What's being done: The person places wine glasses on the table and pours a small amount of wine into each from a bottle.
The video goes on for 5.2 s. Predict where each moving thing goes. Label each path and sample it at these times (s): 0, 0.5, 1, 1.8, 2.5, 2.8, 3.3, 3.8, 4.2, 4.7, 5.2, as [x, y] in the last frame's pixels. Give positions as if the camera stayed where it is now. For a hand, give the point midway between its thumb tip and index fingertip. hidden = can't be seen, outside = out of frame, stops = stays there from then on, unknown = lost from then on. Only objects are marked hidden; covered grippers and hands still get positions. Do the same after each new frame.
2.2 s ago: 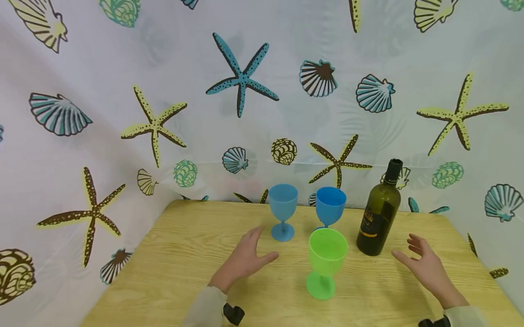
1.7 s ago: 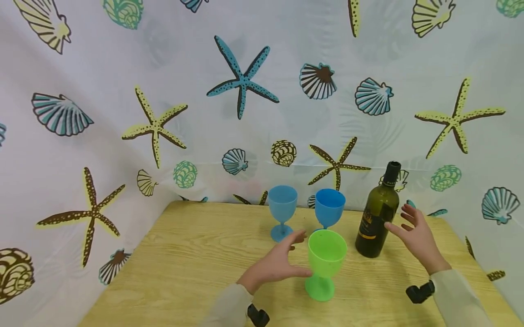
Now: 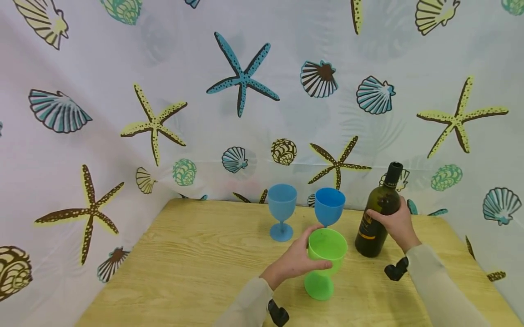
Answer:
dark green wine bottle: [378, 215] [382, 222] [390, 235] [397, 251] [401, 254] [404, 252] [410, 249] [410, 246] [409, 243] [408, 239] [409, 236]
right hand: [353, 196] [356, 202] [363, 213] [360, 233] [359, 239] [360, 238] [363, 237] [361, 236] [361, 233] [359, 230] [360, 228]

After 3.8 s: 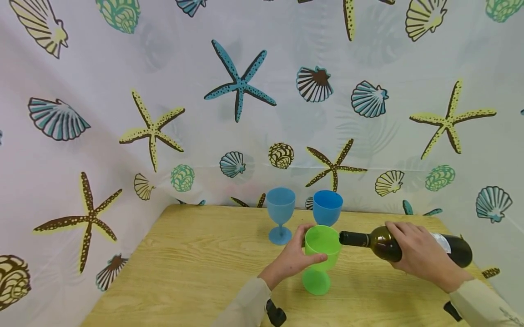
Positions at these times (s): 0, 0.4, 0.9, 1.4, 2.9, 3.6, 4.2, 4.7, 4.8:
dark green wine bottle: [407, 245] [406, 243] [405, 238] [406, 235] [408, 232] stops
right hand: [359, 236] [359, 233] [357, 231] [358, 229] stops

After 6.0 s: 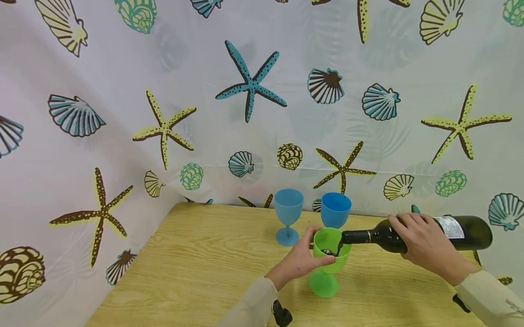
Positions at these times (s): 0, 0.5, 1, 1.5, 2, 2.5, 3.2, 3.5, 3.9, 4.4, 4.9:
dark green wine bottle: [418, 234] [418, 234] [418, 234] [418, 234] [418, 234] [418, 234] [419, 234] [415, 243] [411, 249] [407, 251] [407, 253]
right hand: [367, 229] [367, 229] [367, 229] [367, 228] [367, 228] [367, 227] [367, 229] [364, 235] [362, 237] [362, 239] [366, 237]

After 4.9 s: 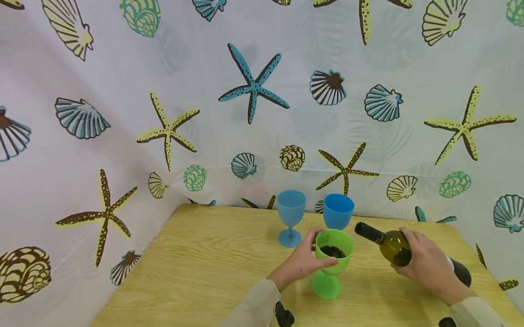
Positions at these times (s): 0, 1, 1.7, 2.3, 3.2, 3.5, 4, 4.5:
green plastic goblet: [332, 261] [332, 260] [311, 251] [269, 232] [241, 218] [236, 216] stops
dark green wine bottle: [411, 254] [411, 244] stops
left hand: [311, 233] [311, 233] [290, 225] [253, 210] [227, 198] [223, 196] [223, 196] [229, 190]
right hand: [369, 239] [383, 220] stops

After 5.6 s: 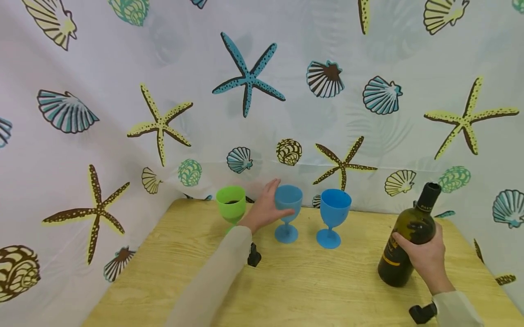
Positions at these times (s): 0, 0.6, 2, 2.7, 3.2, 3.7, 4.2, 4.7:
light blue plastic goblet: [287, 210] [288, 210] [294, 223] [306, 235] [313, 240] [319, 245] stops
left hand: [272, 191] [273, 190] [279, 203] [289, 214] [295, 217] [300, 219] stops

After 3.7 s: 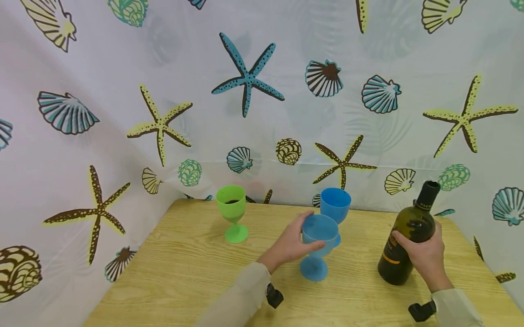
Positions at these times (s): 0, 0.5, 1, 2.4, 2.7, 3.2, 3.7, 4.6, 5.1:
dark green wine bottle: [408, 238] [408, 238] [405, 239] [396, 241] [398, 239] [399, 233] [402, 230] [404, 223] [405, 220]
right hand: [382, 216] [381, 216] [378, 216] [353, 228] [352, 227] [353, 223] [354, 223] [355, 219] [354, 217]

